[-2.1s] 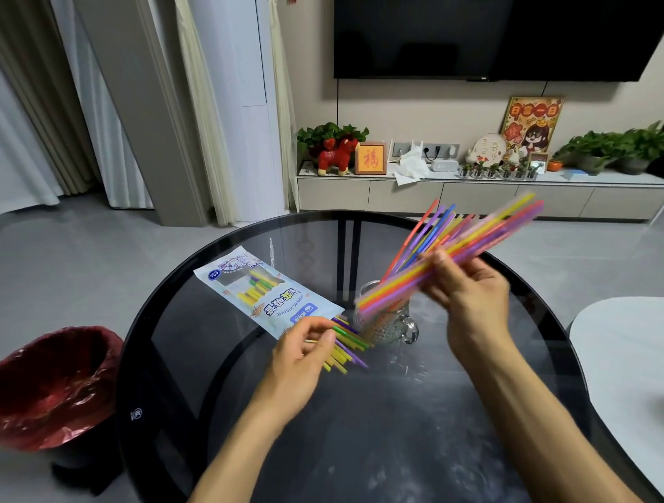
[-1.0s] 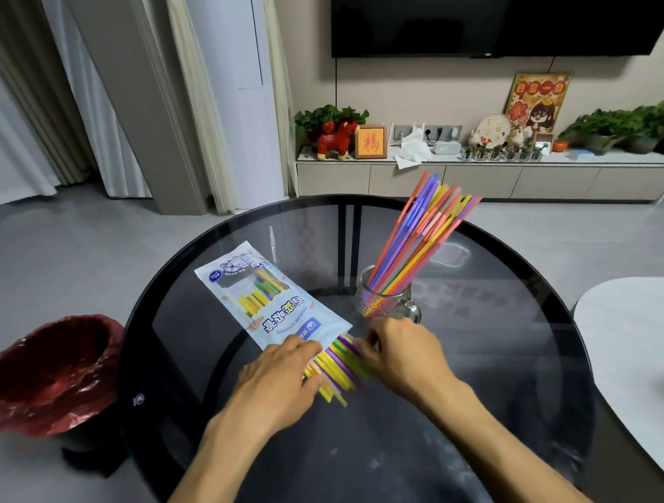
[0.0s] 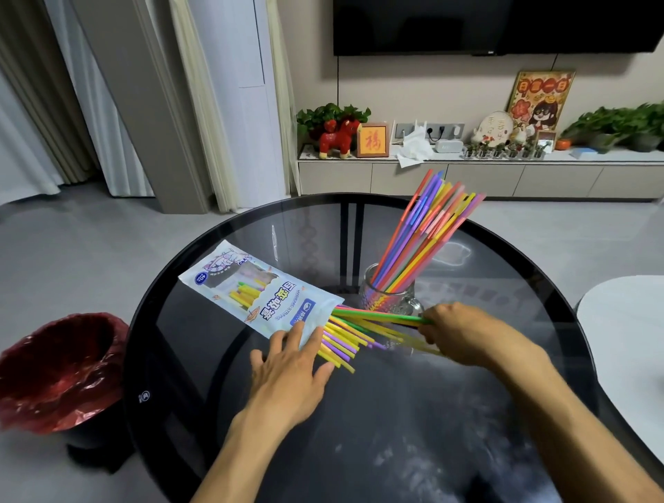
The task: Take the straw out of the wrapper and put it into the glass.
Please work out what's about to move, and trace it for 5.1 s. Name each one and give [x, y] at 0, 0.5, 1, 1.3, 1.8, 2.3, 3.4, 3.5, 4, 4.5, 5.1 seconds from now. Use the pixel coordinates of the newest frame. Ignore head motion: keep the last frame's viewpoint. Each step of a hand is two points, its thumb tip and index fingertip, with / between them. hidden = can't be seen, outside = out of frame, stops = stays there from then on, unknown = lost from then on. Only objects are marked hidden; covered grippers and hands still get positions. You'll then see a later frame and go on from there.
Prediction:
bunch of purple, green and yellow straws: [384, 319] [395, 248] [344, 283] [347, 284] [367, 285] [470, 219] [443, 246] stops
bunch of green, yellow and orange straws: hidden hidden hidden hidden hidden hidden [387, 337] [387, 338] [368, 314] [382, 342] [437, 310]
left hand: [329, 357]/[319, 321] [325, 337]/[295, 288] [321, 303]/[334, 294] [342, 335]/[363, 340] [328, 374]/[345, 368] [327, 348]/[316, 314] [324, 356]/[311, 324] [323, 356]/[311, 323] [329, 362]/[324, 332] [335, 369]/[333, 336] [341, 358]/[336, 322]
right hand: [423, 325]/[432, 337] [413, 303]/[418, 326] [422, 254]/[383, 299] [358, 314]/[344, 294] [350, 312]/[343, 307] [449, 219]/[446, 220] [409, 351]/[407, 346] [410, 353]/[410, 354] [380, 323]/[386, 334] [372, 340]/[376, 325] [485, 329]/[493, 346]

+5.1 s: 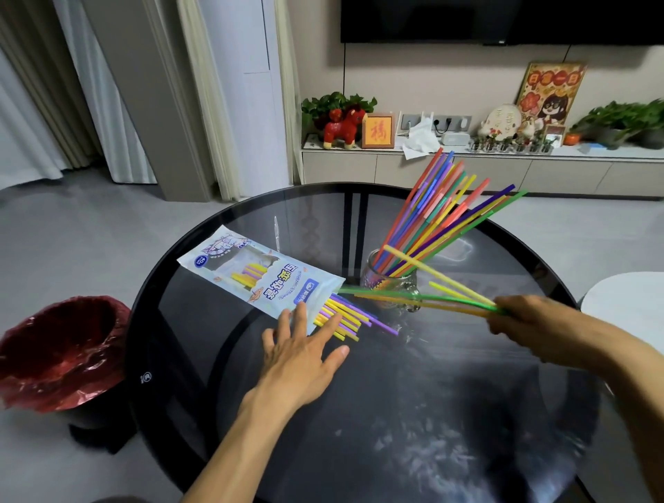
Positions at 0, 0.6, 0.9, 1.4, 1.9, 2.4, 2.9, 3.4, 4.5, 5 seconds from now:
light blue plastic straw wrapper: [261, 278] [261, 278] [261, 278] [261, 278] [261, 278] [261, 278] [261, 278] [261, 278] [263, 277] [275, 290]
bunch of green, yellow and orange straws: [441, 299] [335, 334] [339, 289] [357, 259] [387, 269] [386, 273] [383, 277] [414, 263] [433, 235] hidden
bunch of purple, blue and yellow straws: hidden hidden hidden hidden hidden hidden hidden hidden [357, 311] [354, 325]
left hand: [343, 344]/[338, 310] [348, 347]/[359, 322] [333, 293]/[335, 297] [346, 306]/[360, 302] [373, 335]/[379, 349] [376, 332]/[382, 331] [386, 340]/[394, 361] [369, 344]/[371, 325] [326, 328]/[311, 298] [333, 353]/[326, 315]
right hand: [488, 319]/[496, 335] [379, 329]/[384, 327] [436, 269]/[436, 233] [366, 297]/[361, 270] [374, 293]/[363, 284] [374, 289]/[360, 278] [376, 303]/[360, 295] [409, 261]/[399, 258] [385, 314]/[396, 334] [372, 341]/[375, 322]

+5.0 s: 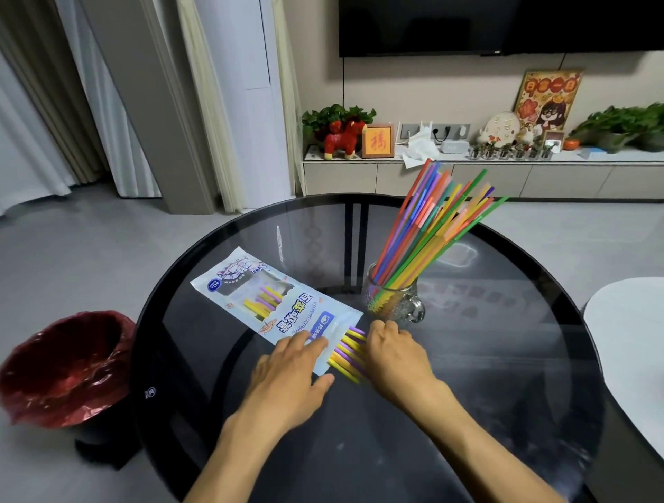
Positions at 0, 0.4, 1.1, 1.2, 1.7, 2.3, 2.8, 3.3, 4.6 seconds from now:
light blue plastic straw wrapper: [276, 304] [274, 305] [257, 289] [257, 289] [257, 289] [257, 289] [257, 289] [257, 289] [263, 301]
bunch of purple, blue and yellow straws: [355, 337] [358, 336] [442, 280] [425, 281] [343, 335] [379, 289] [380, 332] [466, 227] [434, 242]
left hand: [335, 366]/[327, 327] [336, 366]/[327, 326] [323, 337]/[304, 307] [319, 323]/[309, 295] [335, 334]/[341, 334] [359, 347]/[373, 349] [382, 376]/[390, 392] [335, 354]/[316, 317] [350, 371]/[339, 332]
right hand: [374, 353]/[377, 334] [382, 349]/[380, 332] [490, 310]/[492, 324] [469, 315]/[468, 321] [420, 306]/[405, 274] [374, 309]/[361, 292] [380, 323]/[372, 317] [463, 221]/[462, 214] [349, 338]/[363, 328]

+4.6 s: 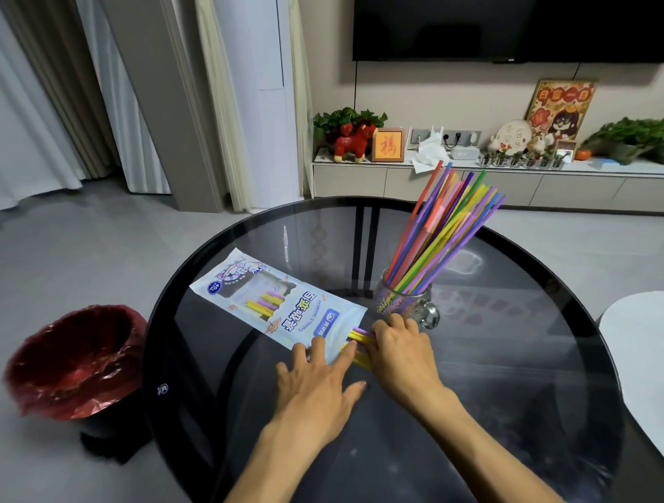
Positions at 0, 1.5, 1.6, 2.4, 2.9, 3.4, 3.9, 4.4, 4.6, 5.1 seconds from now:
light blue plastic straw wrapper: [278, 302] [261, 287] [261, 287] [261, 287] [261, 287] [261, 287] [261, 287] [249, 302] [249, 304] [279, 308]
bunch of yellow and lilac straws: [360, 345] [389, 333] [393, 305] [389, 331] [478, 239] [442, 243] [428, 241] hidden hidden hidden
small bunch of yellow straws and a purple straw: hidden hidden hidden [352, 326] [352, 326] [352, 326] [352, 326] [352, 326] [352, 326] [340, 332]
left hand: [363, 376]/[352, 336] [352, 330]/[376, 311] [367, 314]/[387, 305] [395, 378]/[406, 397] [360, 328]/[368, 321] [361, 326]/[367, 325] [343, 333]/[329, 306] [333, 354]/[313, 319] [335, 355]/[318, 321] [351, 369]/[341, 335]
right hand: [363, 342]/[376, 333] [434, 288]/[419, 356] [447, 273]/[416, 308] [382, 340]/[376, 338] [464, 237]/[460, 234] [431, 240]/[426, 244] [433, 298]/[455, 318] [437, 348]/[442, 347] [424, 326]/[431, 331] [374, 388]/[376, 368]

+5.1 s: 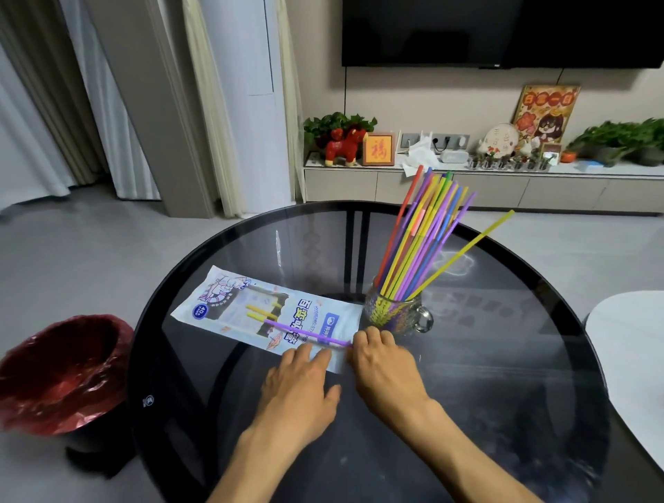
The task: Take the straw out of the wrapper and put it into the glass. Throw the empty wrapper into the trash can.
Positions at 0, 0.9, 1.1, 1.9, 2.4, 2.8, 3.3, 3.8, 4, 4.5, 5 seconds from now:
light blue plastic straw wrapper: [268, 315] [245, 289] [245, 289] [245, 289] [245, 289] [245, 289] [245, 289] [245, 289] [245, 289] [246, 294] [153, 320]
small bunch of yellow straws and a purple straw: [327, 339] [399, 340] [417, 339] [378, 301] [483, 225] [429, 238] hidden hidden hidden hidden hidden
clear glass mug: [394, 308] [394, 308] [394, 308] [394, 308] [394, 308] [394, 308] [410, 309] [406, 305] [405, 305] [392, 308] [392, 308]
left hand: [341, 376]/[331, 341] [310, 345]/[288, 312] [335, 339]/[334, 287] [374, 362]/[385, 371] [353, 335]/[358, 324] [359, 333]/[363, 320] [430, 309]/[402, 254] [420, 305]/[389, 268] [423, 308]/[382, 260] [313, 342]/[294, 317] [216, 350]/[240, 326]
right hand: [364, 393]/[366, 374] [414, 361]/[428, 379] [415, 356]/[437, 371] [367, 322]/[357, 313] [453, 233]/[450, 228] [406, 252]/[403, 260] [420, 259]/[428, 252] [394, 269]/[402, 266] [389, 271]/[397, 269] [397, 353]/[413, 328] [269, 332]/[271, 326]

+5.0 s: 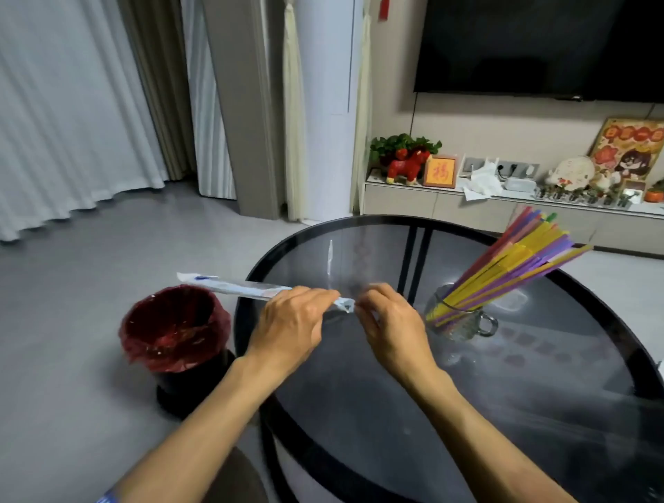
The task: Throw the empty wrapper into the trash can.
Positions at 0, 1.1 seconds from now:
light blue plastic straw wrapper: [259, 290] [151, 308]
left hand: [313, 317]/[332, 303] [137, 304]/[134, 300]
right hand: [355, 310]/[356, 306] [260, 352]/[267, 348]

